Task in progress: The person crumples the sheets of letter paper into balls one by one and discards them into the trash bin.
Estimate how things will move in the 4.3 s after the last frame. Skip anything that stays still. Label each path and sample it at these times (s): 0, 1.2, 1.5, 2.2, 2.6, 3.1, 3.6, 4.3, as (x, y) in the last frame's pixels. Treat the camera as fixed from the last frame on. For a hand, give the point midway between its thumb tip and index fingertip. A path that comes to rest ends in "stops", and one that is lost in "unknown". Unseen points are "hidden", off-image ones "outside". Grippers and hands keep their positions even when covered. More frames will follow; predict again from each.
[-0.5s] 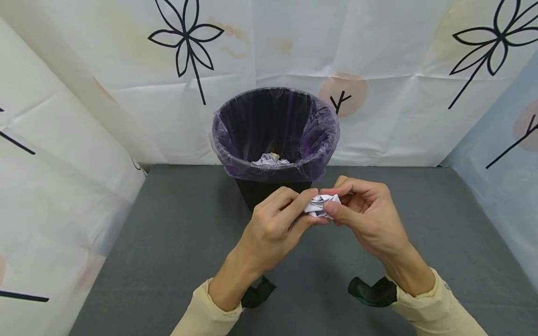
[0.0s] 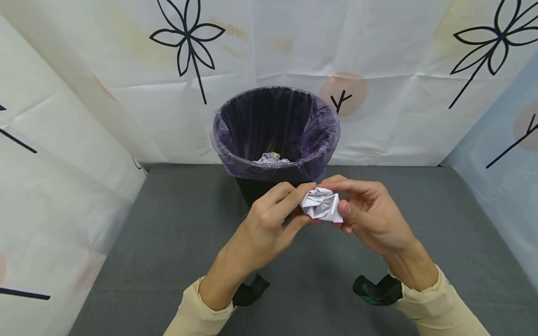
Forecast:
left hand: (315, 205) (322, 205) (321, 201) (315, 196) (316, 197) (313, 196) (308, 193) unknown
right hand: (331, 196) (325, 209) (326, 201) (321, 207) (323, 210) (320, 200) (316, 211) unknown

